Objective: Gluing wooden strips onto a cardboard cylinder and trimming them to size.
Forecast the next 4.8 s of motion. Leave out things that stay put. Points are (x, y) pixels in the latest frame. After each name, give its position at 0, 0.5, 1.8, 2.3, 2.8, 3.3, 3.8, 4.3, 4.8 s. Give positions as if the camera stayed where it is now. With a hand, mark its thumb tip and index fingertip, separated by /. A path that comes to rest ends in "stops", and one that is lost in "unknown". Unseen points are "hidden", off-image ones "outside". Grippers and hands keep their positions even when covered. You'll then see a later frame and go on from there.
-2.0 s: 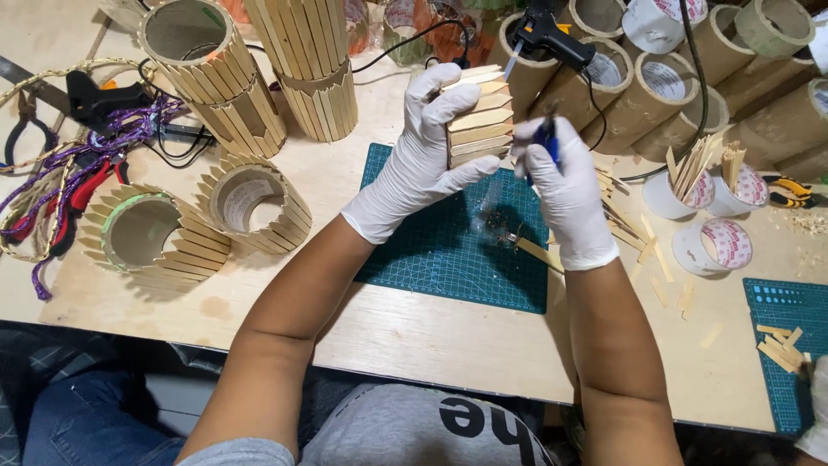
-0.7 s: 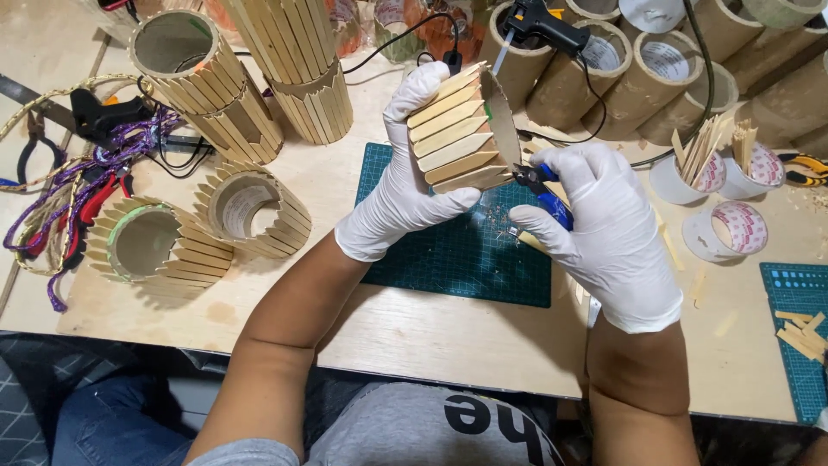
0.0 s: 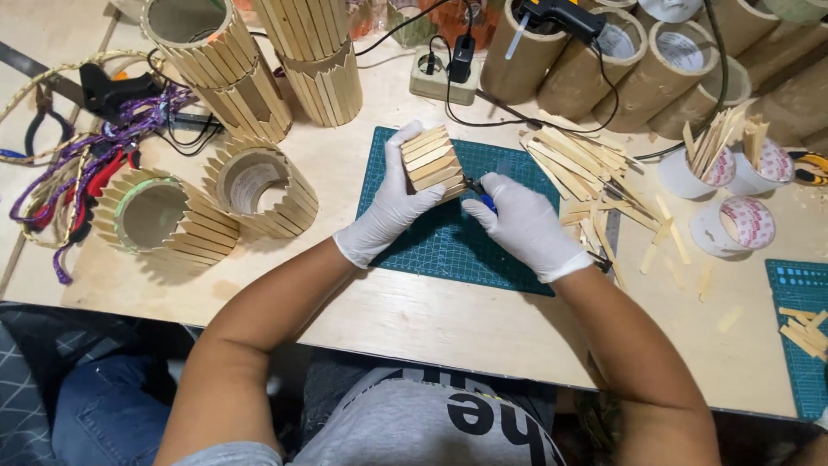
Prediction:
short cardboard cylinder covered in wooden strips: (433, 164) (437, 168) (442, 167) (444, 169) stops
blue-handled cutting pliers: (481, 195) (482, 198) (487, 199) (495, 199) (495, 199) (498, 198) (499, 199) (495, 200) (505, 194)
left hand: (449, 189)/(414, 125) (451, 189)/(427, 130) (461, 198)/(433, 136) (464, 206)/(434, 137) (467, 207)/(437, 138) stops
right hand: (465, 201)/(482, 198) (467, 202)/(479, 208) (470, 200)/(485, 209) (479, 202)/(481, 202) (481, 201)/(481, 203) (476, 193)/(484, 204) (483, 201)/(486, 203) (481, 198)/(491, 204) (480, 190)/(488, 197)

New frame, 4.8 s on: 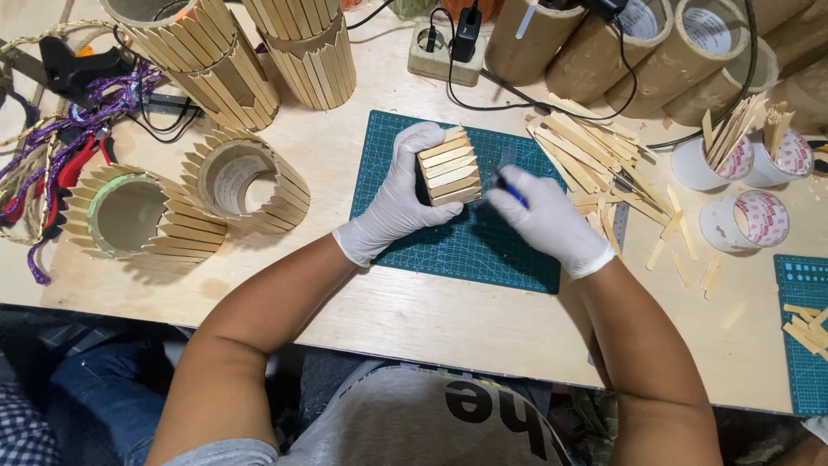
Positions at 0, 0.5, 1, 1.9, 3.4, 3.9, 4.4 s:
left hand: (469, 212)/(442, 135) (467, 236)/(418, 121) (460, 196)/(423, 119) (461, 196)/(425, 120) (463, 197)/(433, 122) stops
right hand: (483, 187)/(491, 193) (483, 197)/(485, 184) (491, 199)/(501, 170) (481, 200)/(494, 180) (481, 194)/(489, 183) (478, 188)/(498, 197) (486, 191)/(493, 182)

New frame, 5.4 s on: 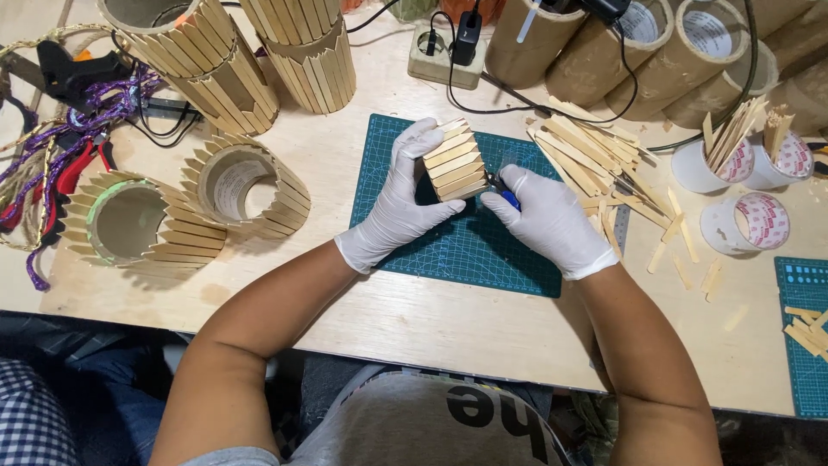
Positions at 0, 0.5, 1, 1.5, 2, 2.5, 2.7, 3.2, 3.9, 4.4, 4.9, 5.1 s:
blue-handled cutting pliers: (505, 192) (509, 191) (510, 195) (506, 193) (507, 195) (518, 199) (519, 203) (520, 189) (505, 198) stops
left hand: (469, 205)/(440, 134) (471, 208)/(440, 138) (471, 211)/(444, 149) (473, 212)/(447, 147) (474, 212)/(446, 146) (477, 240)/(438, 151) (471, 226)/(435, 135) (466, 213)/(423, 135) (468, 215)/(427, 138) (470, 212)/(435, 136) stops
right hand: (483, 192)/(500, 197) (485, 188)/(500, 195) (492, 199)/(497, 181) (485, 191)/(505, 201) (486, 191)/(502, 202) (487, 201)/(491, 185) (490, 203)/(492, 188) (508, 193)/(507, 165) (491, 201)/(506, 185) (485, 197)/(507, 197) (490, 195)/(508, 184) (490, 202)/(506, 183)

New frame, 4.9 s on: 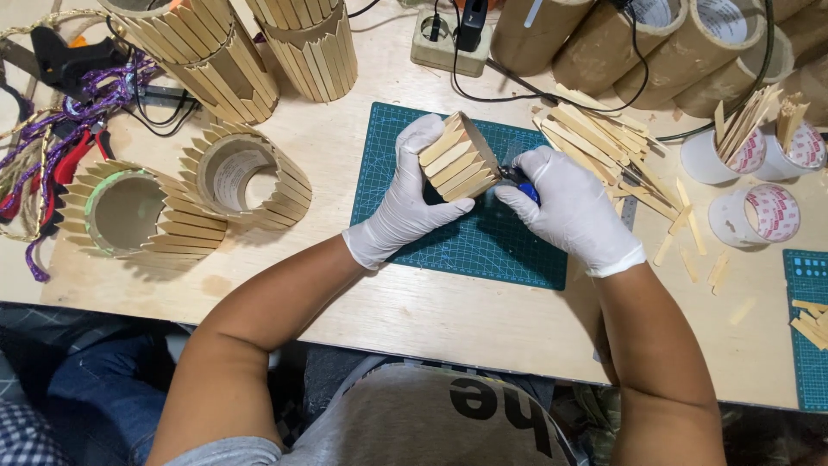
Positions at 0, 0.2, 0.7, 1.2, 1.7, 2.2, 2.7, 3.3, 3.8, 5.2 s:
left hand: (479, 207)/(440, 126) (479, 208)/(442, 127) (480, 208)/(442, 129) (482, 205)/(445, 128) (481, 206)/(448, 132) (482, 208)/(449, 134) (468, 195)/(446, 135) (464, 196)/(438, 139) (465, 197)/(444, 144) (465, 195)/(445, 149)
right hand: (496, 186)/(514, 175) (495, 193)/(512, 173) (489, 189)/(513, 182) (493, 185)/(513, 190) (497, 193)/(510, 174) (495, 190)/(510, 179) (488, 189)/(507, 180) (486, 196)/(503, 182) (483, 191)/(504, 197) (482, 195)/(514, 193)

